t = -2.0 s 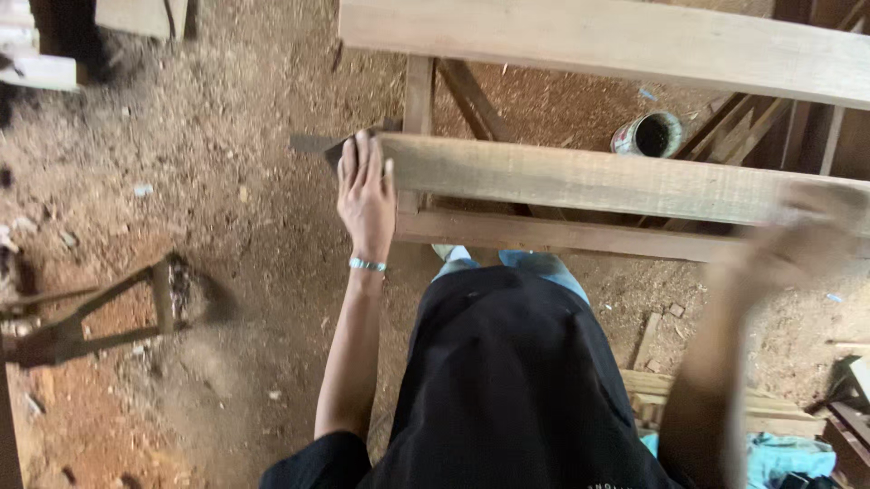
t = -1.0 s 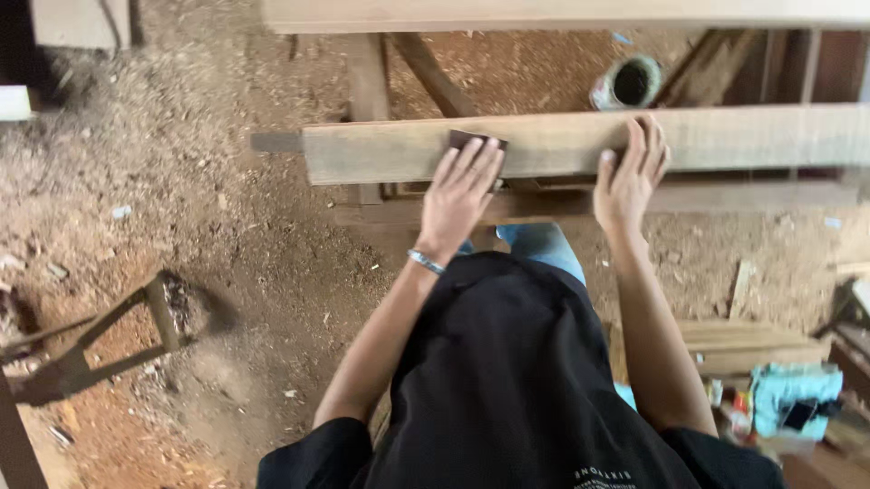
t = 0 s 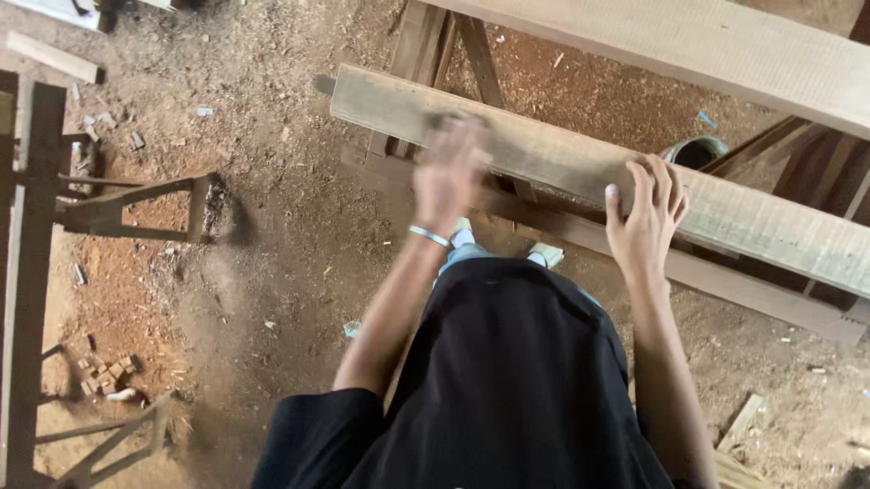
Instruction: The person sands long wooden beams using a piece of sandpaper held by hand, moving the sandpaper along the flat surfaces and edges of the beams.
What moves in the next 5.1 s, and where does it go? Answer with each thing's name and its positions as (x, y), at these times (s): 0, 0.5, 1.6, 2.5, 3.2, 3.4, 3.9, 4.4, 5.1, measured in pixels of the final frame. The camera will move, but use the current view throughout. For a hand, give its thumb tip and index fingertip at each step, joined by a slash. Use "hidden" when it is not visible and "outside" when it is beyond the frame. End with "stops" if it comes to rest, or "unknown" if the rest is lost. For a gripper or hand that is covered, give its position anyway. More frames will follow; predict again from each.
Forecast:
dark sandpaper piece: (454, 130) (356, 117) (437, 133) (352, 82) (421, 130) (424, 160) (535, 187) (524, 151) (499, 145)
left hand: (488, 151)/(483, 123) (381, 107)/(369, 88) (452, 162)/(457, 132) (379, 106)/(375, 85) (447, 157)/(448, 132) (428, 189)/(439, 165) (549, 214)/(557, 188) (546, 176)/(548, 148) (515, 158)/(518, 136)
right hand: (610, 189)/(634, 160) (598, 181)/(625, 141) (587, 173)/(612, 136) (612, 175)/(622, 152) (630, 197)/(639, 178) (629, 194)/(639, 176) (634, 190)/(642, 169) (633, 191)/(644, 165) (627, 196)/(650, 165)

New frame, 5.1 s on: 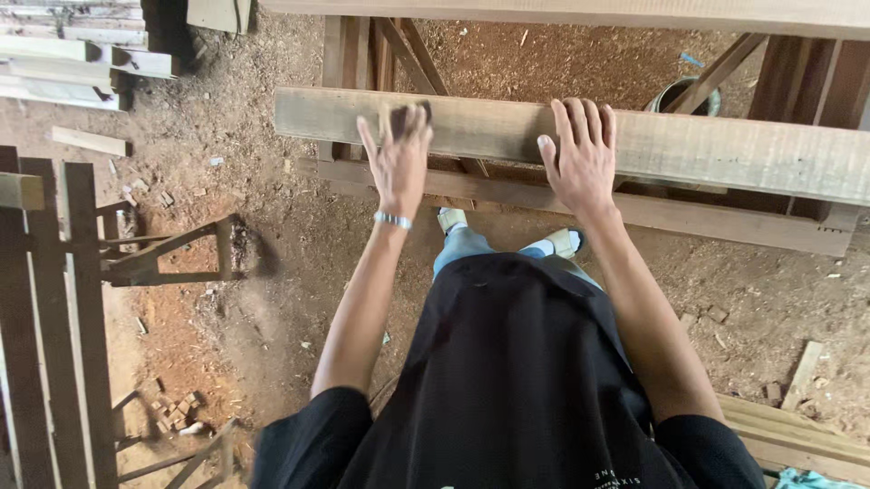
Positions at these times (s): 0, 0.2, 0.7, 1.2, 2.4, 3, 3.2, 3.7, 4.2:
dark sandpaper piece: (411, 118) (442, 109) (448, 131) (434, 148) (456, 145) (386, 134) (457, 132) (450, 137) (476, 113)
left hand: (430, 127)/(427, 105) (466, 128)/(466, 104) (468, 149)/(465, 123) (455, 174)/(460, 145) (343, 142)/(337, 88) (343, 155)/(339, 93) (352, 152)/(334, 83) (362, 148)/(345, 80) (354, 137)/(343, 87)
right hand: (542, 139)/(559, 102) (543, 135)/(560, 97) (539, 138)/(557, 100) (523, 138)/(536, 105) (454, 139)/(474, 120) (366, 156)/(367, 121) (432, 134)/(446, 104) (428, 154)/(436, 121) (447, 114)/(458, 84)

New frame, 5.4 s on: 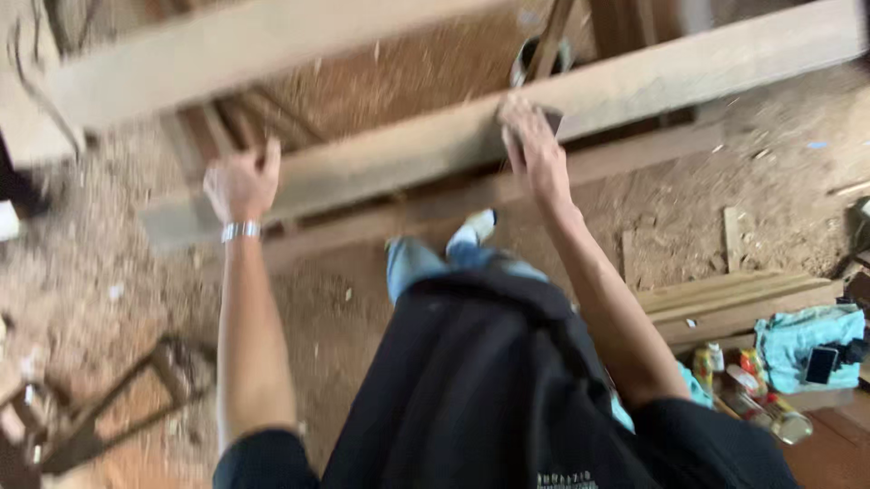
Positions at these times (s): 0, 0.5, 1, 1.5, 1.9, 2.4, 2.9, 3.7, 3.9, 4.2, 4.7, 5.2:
dark sandpaper piece: (540, 122) (505, 126) (456, 148) (487, 121) (560, 104) (503, 149) (465, 145) (360, 169) (353, 193) (433, 160) (440, 155) (426, 154)
left hand: (275, 141)/(260, 171) (287, 144)/(282, 180) (284, 146)/(280, 184) (284, 147)/(280, 185) (280, 145)/(275, 187) (279, 152)/(276, 190) (299, 157)/(304, 190) (279, 168)/(284, 180) (283, 167)/(286, 180) (284, 171)/(285, 172) (348, 203)/(309, 141) (372, 200)/(325, 142)
right hand: (488, 136)/(486, 106) (473, 145)/(467, 123) (428, 174)/(421, 140) (449, 135)/(451, 102) (520, 107)/(523, 81) (477, 177)/(471, 148) (434, 162)/(434, 129) (325, 180)/(326, 151) (337, 212)/(333, 185) (397, 159)/(405, 131) (415, 177)/(411, 146) (395, 181)/(392, 144)

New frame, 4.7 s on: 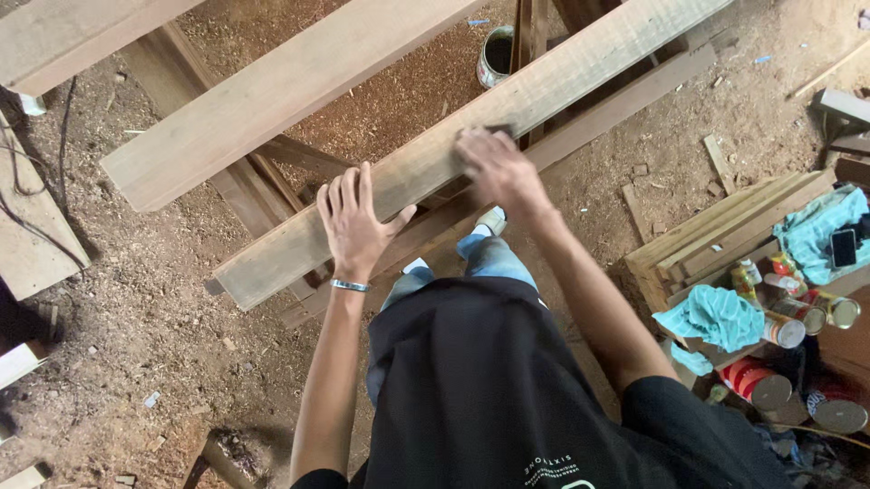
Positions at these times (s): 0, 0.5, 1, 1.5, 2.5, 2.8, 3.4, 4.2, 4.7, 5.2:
dark sandpaper piece: (489, 140) (477, 141) (533, 88) (564, 89) (515, 114) (562, 114) (580, 126) (652, 71) (634, 75) (697, 47)
left hand: (416, 207)/(363, 159) (436, 199)/(376, 158) (479, 193)/(429, 146) (470, 186)/(417, 146) (462, 204)/(427, 145) (484, 186)/(433, 144) (503, 177)/(461, 161) (613, 137)/(569, 85) (578, 147)/(564, 86) (596, 143)/(567, 82)
right hand: (468, 167)/(460, 139) (454, 174)/(445, 139) (500, 109)/(500, 80) (537, 114)/(532, 86) (488, 131)/(482, 106) (548, 144)/(536, 118) (563, 156)/(550, 136) (632, 105)/(620, 80) (603, 96)/(599, 68) (665, 55)/(665, 35)

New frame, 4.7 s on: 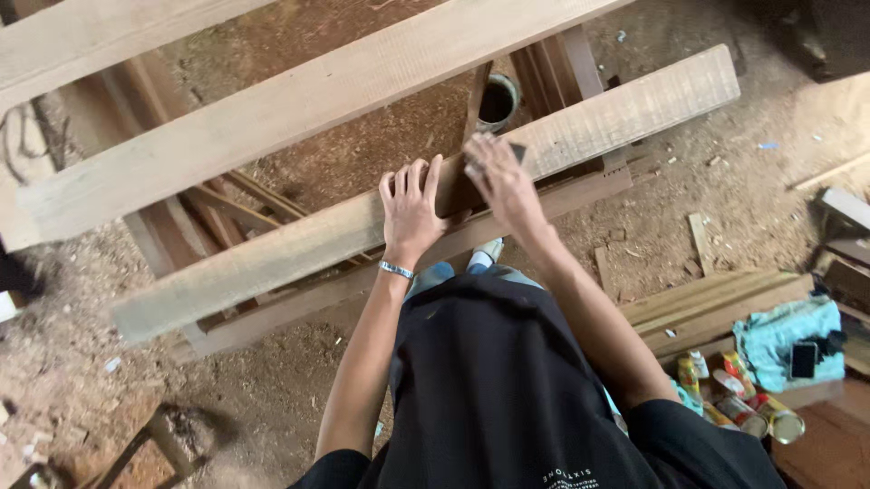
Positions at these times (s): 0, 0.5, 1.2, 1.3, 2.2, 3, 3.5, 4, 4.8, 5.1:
dark sandpaper piece: (503, 155) (579, 132) (579, 118) (548, 138) (704, 99) (674, 93) (700, 69) (743, 85) (722, 83) (708, 108)
left hand: (457, 212)/(435, 156) (466, 214)/(433, 154) (481, 211)/(443, 155) (481, 214)/(444, 156) (486, 214)/(446, 158) (486, 217)/(444, 163) (484, 220)/(445, 164) (485, 223)/(443, 171) (499, 220)/(450, 167) (493, 228)/(442, 179)
right hand: (472, 171)/(470, 143) (550, 134)/(552, 114) (539, 131)/(545, 107) (511, 159)/(512, 126) (686, 80)/(686, 76) (654, 88)/(657, 70) (691, 50)/(691, 37) (712, 66)/(711, 54) (687, 86)/(689, 60) (684, 118)/(676, 107)

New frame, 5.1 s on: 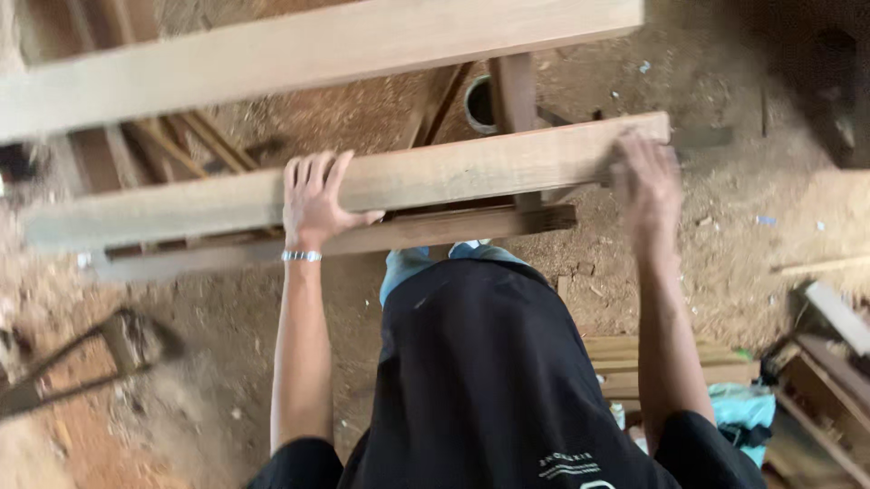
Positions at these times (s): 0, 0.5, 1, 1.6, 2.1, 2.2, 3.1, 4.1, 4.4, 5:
dark sandpaper piece: (642, 155) (632, 165) (667, 132) (661, 158) (605, 154) (583, 155) (410, 183) (577, 182) (634, 183) (597, 172)
left hand: (386, 216)/(348, 152) (389, 224)/(349, 159) (387, 225)/(345, 160) (375, 227)/(337, 163) (371, 224)/(335, 160) (370, 225)/(336, 160) (347, 224)/(317, 163) (447, 185)/(417, 134) (436, 171)/(425, 138) (446, 181)/(442, 158)
right hand: (616, 159)/(612, 144) (612, 169)/(605, 157) (661, 130)/(676, 103) (653, 149)/(666, 123) (574, 146)/(589, 122) (554, 148)/(569, 125) (383, 192)/(391, 166) (547, 200)/(554, 174) (597, 191)/(594, 167) (575, 194)/(585, 159)

